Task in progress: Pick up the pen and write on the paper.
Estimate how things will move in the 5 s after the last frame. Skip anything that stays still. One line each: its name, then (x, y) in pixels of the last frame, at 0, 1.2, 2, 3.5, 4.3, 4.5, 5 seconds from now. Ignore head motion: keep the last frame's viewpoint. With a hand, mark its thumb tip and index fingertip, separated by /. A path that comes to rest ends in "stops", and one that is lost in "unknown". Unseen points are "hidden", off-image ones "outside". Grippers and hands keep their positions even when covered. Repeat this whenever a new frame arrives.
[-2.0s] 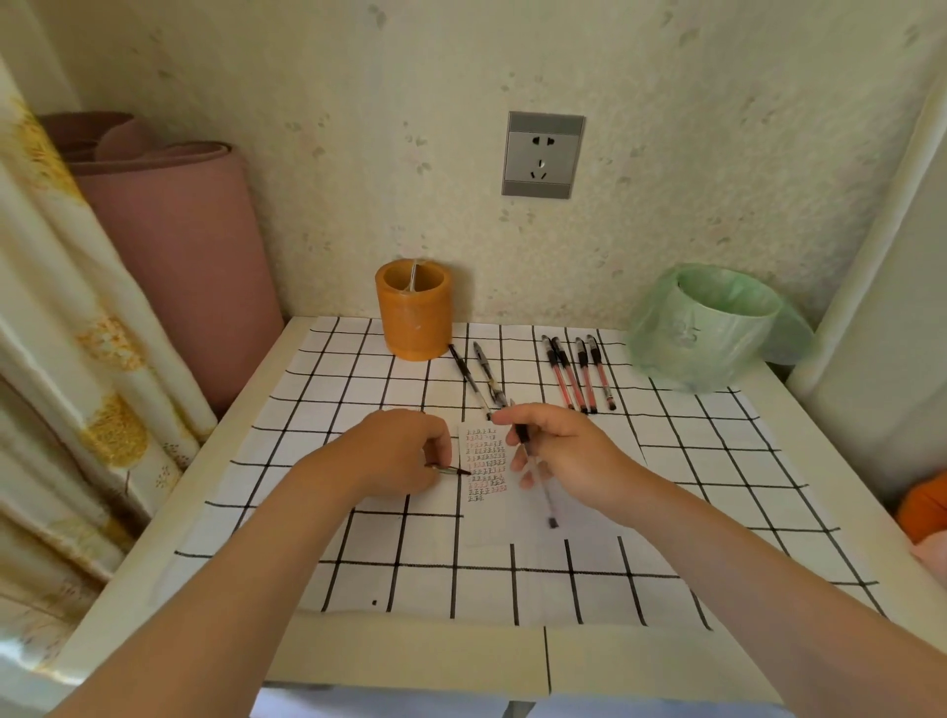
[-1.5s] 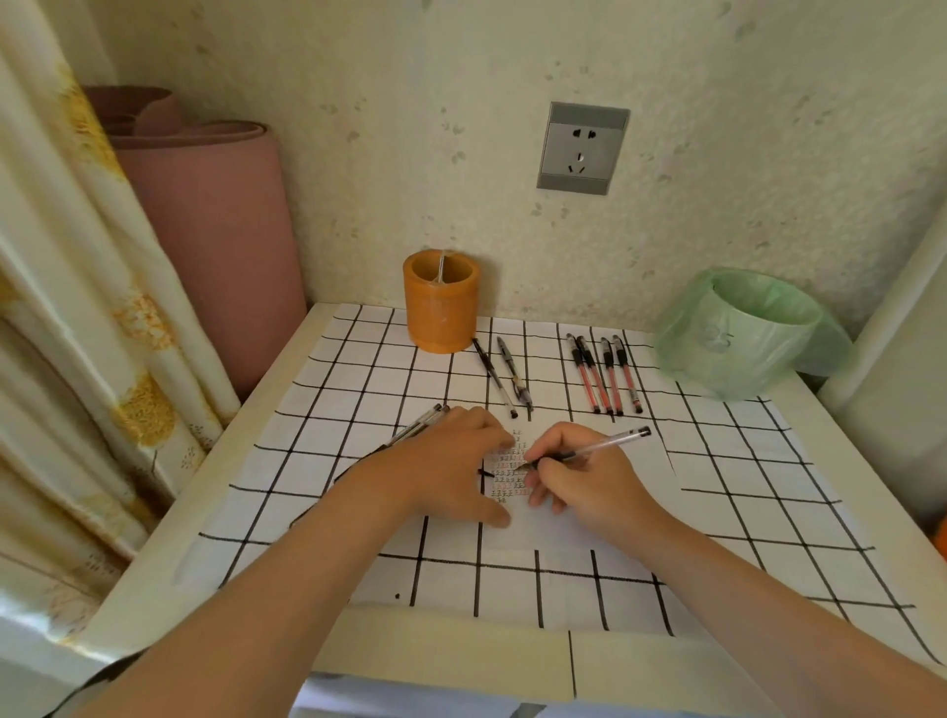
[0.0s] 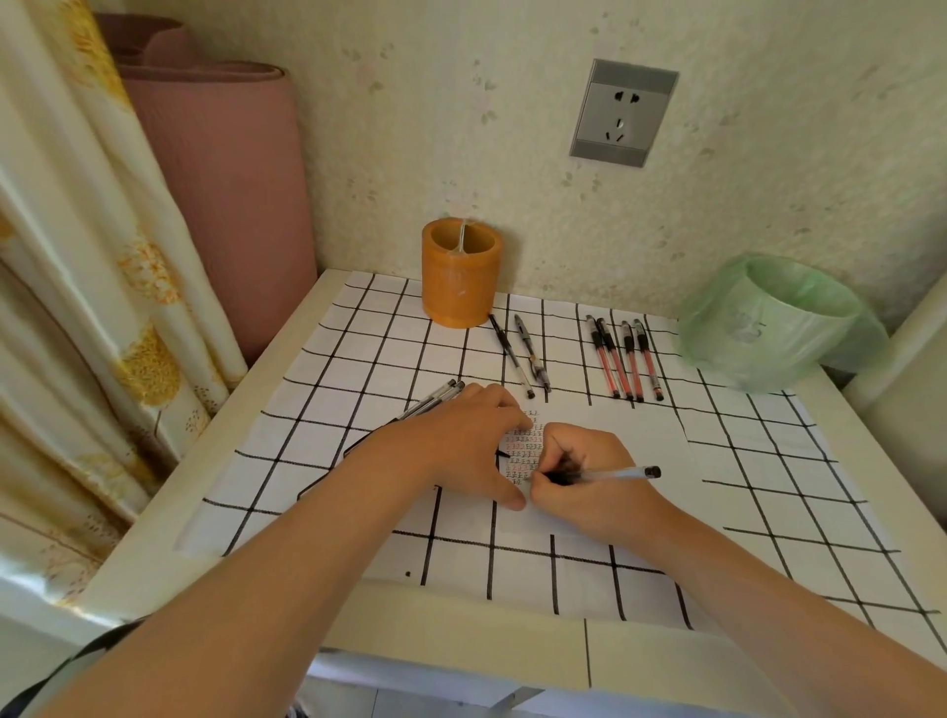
black gel pen: (601, 475) (602, 476) (589, 453) (548, 455) (548, 346) (540, 346) (540, 350)
black gel pen: hidden hidden hidden hidden (451, 401) (451, 401) (418, 438)
left hand: (529, 495)/(538, 412) (527, 497)/(536, 414) (489, 453)/(496, 441) (536, 455)/(531, 470) (445, 426)/(433, 409) (436, 431)/(432, 414) (420, 449)/(414, 425)
right hand: (528, 480)/(546, 481) (535, 487)/(551, 483) (566, 409)/(562, 371) (500, 475)/(538, 470) (578, 374)/(576, 377) (556, 368)/(562, 377) (450, 410)/(429, 404)

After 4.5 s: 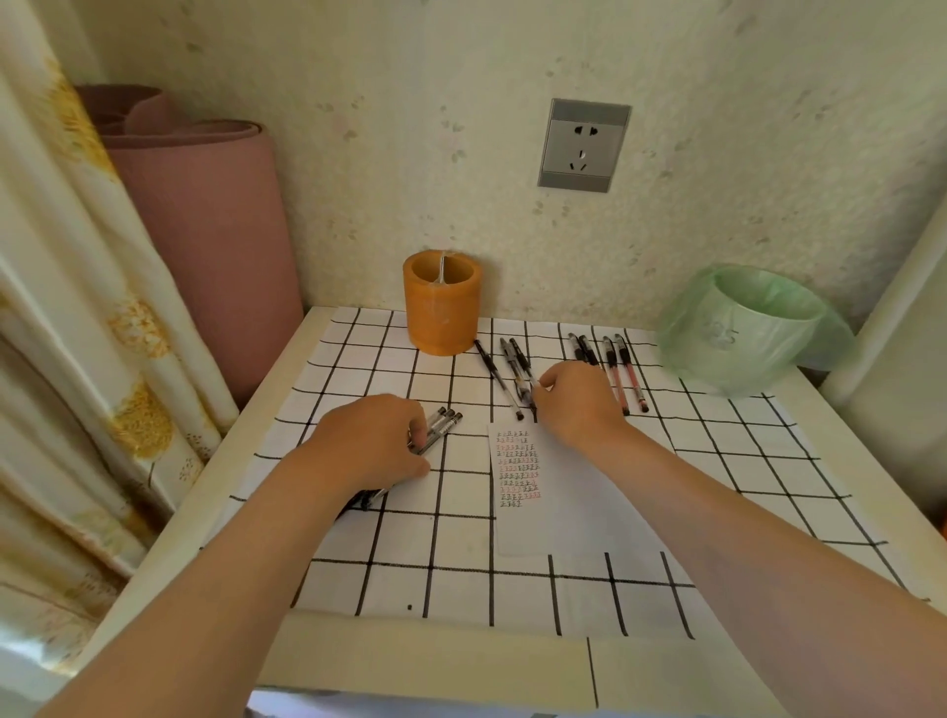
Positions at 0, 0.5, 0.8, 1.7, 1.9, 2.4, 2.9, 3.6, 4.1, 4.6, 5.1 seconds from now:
black gel pen: (441, 429) (411, 468) (405, 474) (503, 424) (530, 432) (544, 448) (572, 437) (612, 460) (610, 482) (609, 489) (611, 493)
clear pen cap with black clip: hidden hidden hidden hidden (505, 431) (528, 446) (500, 458) (497, 488) stops
left hand: (429, 459)/(424, 443) (414, 479)/(407, 455) (401, 506)/(399, 478) (476, 419)/(471, 424) (498, 430)/(501, 426) (528, 452)/(525, 450) (492, 459)/(504, 444) (525, 516)/(527, 431) (529, 524)/(531, 429) stops
right hand: (542, 388)/(549, 396) (441, 438)/(420, 434) (429, 478)/(413, 459) (471, 436)/(468, 412) (509, 437)/(509, 433) (528, 447)/(529, 456) (568, 441)/(551, 444) (557, 467)/(549, 455) (549, 499)/(558, 494) stops

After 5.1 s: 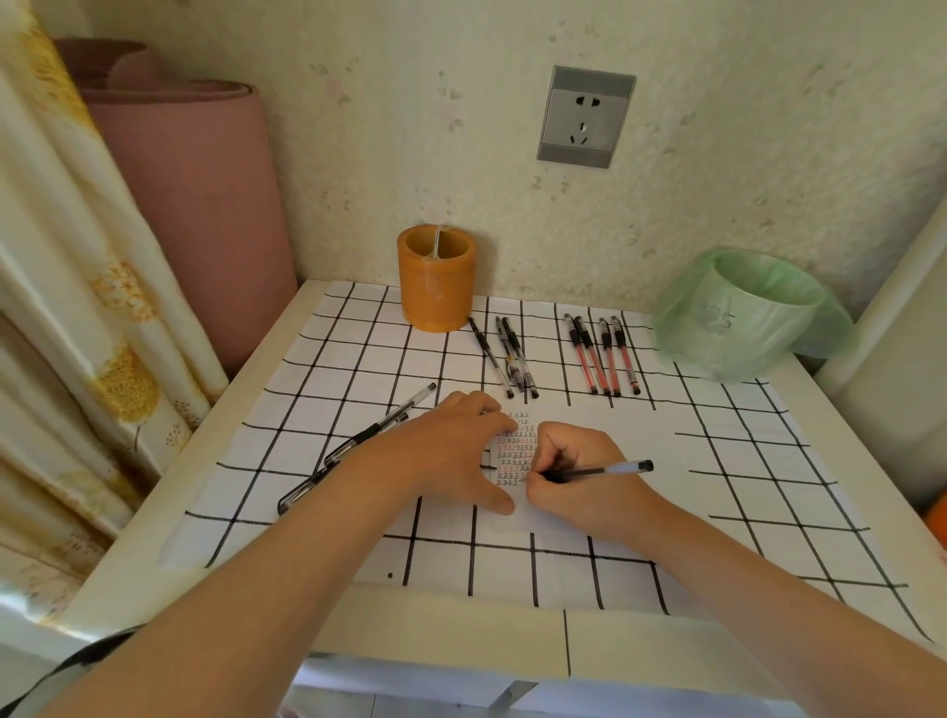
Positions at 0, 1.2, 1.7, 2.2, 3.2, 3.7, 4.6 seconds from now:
black gel pen: (595, 472) (594, 476) (604, 424) (567, 420) (534, 448) (529, 451) (533, 350)
clear pen cap with black clip: (488, 468) (489, 467) (485, 466) (482, 465) (515, 458) hidden hidden
left hand: (515, 501)/(520, 411) (514, 502)/(518, 413) (510, 470)/(513, 397) (471, 459)/(475, 451) (515, 471)/(508, 460) (515, 455)/(500, 469) (422, 425)/(427, 411)
right hand: (531, 482)/(542, 478) (531, 488)/(539, 483) (546, 427)/(535, 416) (548, 391)/(543, 355) (483, 491)/(536, 465) (475, 472)/(516, 448) (550, 366)/(551, 377)

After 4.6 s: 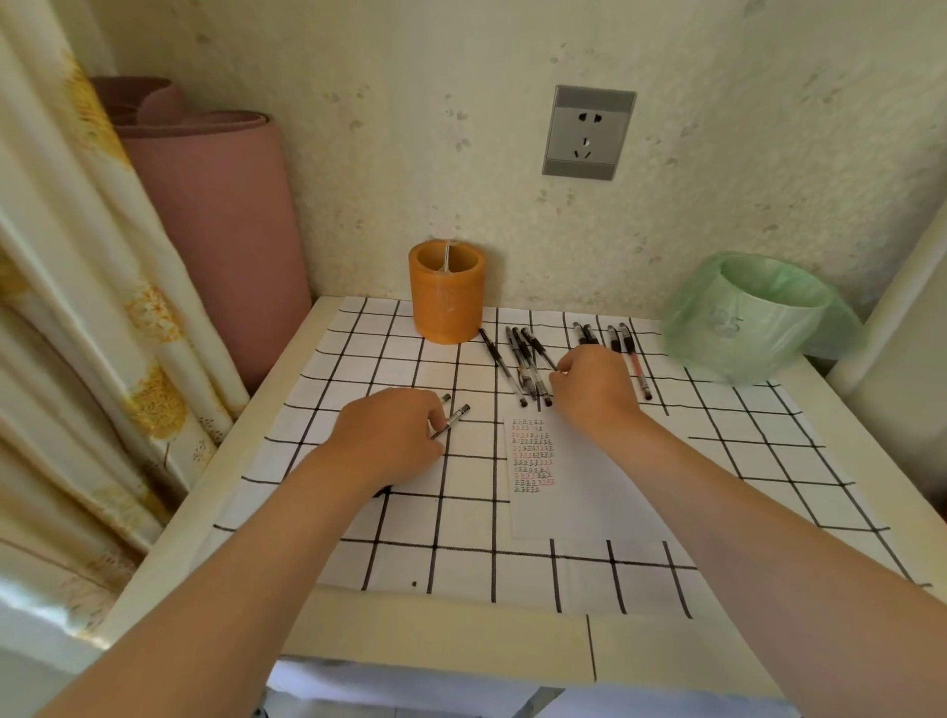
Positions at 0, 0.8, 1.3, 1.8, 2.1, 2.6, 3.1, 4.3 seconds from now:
black gel pen: (438, 432) (454, 437) (506, 418) (538, 428) (549, 433) (569, 418) (612, 414) (612, 483)
clear pen cap with black clip: hidden hidden (457, 416) (504, 418) (515, 426) (500, 429) (509, 462) (512, 469)
left hand: (441, 435)/(445, 421) (437, 438)/(445, 436) (456, 413)/(453, 409) (507, 423)/(509, 421) (521, 431)/(528, 430) (492, 427)/(495, 418) (502, 459)/(516, 436) (544, 513)/(538, 420)
right hand: (563, 374)/(565, 385) (475, 439)/(450, 416) (523, 417)/(510, 414) (517, 427)/(517, 422) (535, 431)/(541, 438) (572, 421)/(559, 424) (569, 430)/(550, 433) (553, 490)/(563, 487)

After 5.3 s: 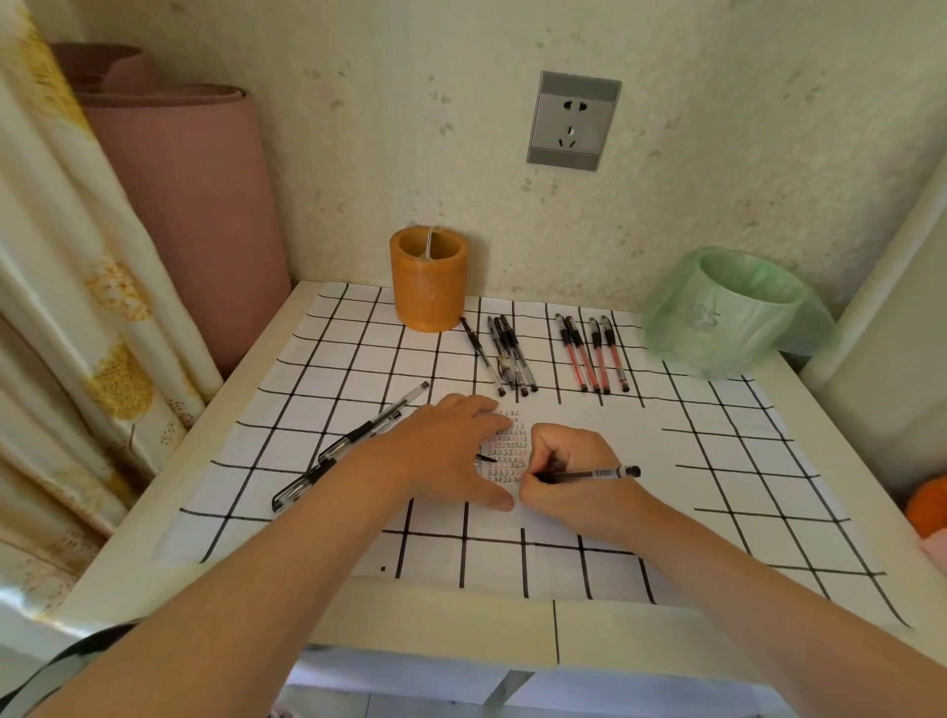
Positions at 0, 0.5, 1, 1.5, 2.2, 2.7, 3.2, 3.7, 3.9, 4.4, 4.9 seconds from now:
black gel pen: (583, 475) (587, 474) (595, 465) (561, 428) (549, 423) (530, 448) (522, 429) (515, 341) (545, 326) (526, 344) (529, 353)
black gel pen: (337, 460) (337, 460) (337, 460) hidden hidden hidden hidden hidden hidden hidden (358, 433)
clear pen cap with black clip: (485, 457) (487, 459) (486, 457) (472, 456) (482, 421) (503, 458) (500, 434) hidden hidden hidden hidden
left hand: (514, 500)/(513, 409) (514, 503)/(513, 410) (515, 500)/(514, 409) (464, 460)/(479, 433) (468, 422)/(476, 417) (504, 448)/(506, 468) (499, 421)/(495, 441) (422, 362)/(420, 355) (409, 405)/(405, 397) (395, 417)/(401, 405) (363, 455)/(358, 423)
right hand: (525, 481)/(537, 479) (524, 482)/(534, 478) (527, 473)/(541, 471) (567, 404)/(539, 370) (519, 427)/(508, 417) (481, 473)/(537, 465) (481, 449)/(505, 428) (531, 368)/(527, 362) (558, 355)/(556, 359) (548, 365)/(547, 386) (407, 411)/(384, 403)

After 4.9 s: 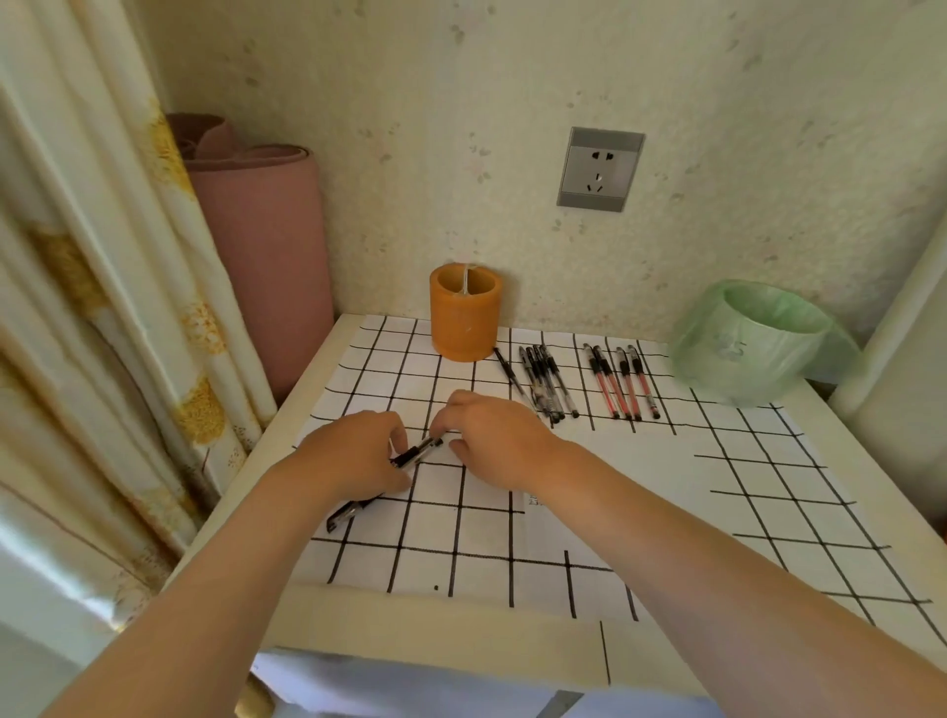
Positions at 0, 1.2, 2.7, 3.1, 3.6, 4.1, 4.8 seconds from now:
black gel pen: (407, 457) (505, 452) (570, 462) (576, 454) (598, 458) (628, 444) (634, 485)
clear pen cap with black clip: hidden (461, 448) (542, 459) (542, 453) (513, 471) (520, 475) hidden
left hand: (412, 478)/(407, 447) (486, 460)/(479, 470) (550, 469)/(550, 463) (535, 460)/(532, 449) (526, 479)/(538, 443) (551, 520)/(549, 436) (564, 520)/(550, 431)
right hand: (452, 436)/(429, 428) (510, 451)/(491, 440) (555, 458)/(560, 469) (555, 451)/(548, 441) (596, 460)/(562, 418) (593, 448)/(563, 451) (574, 502)/(592, 496)

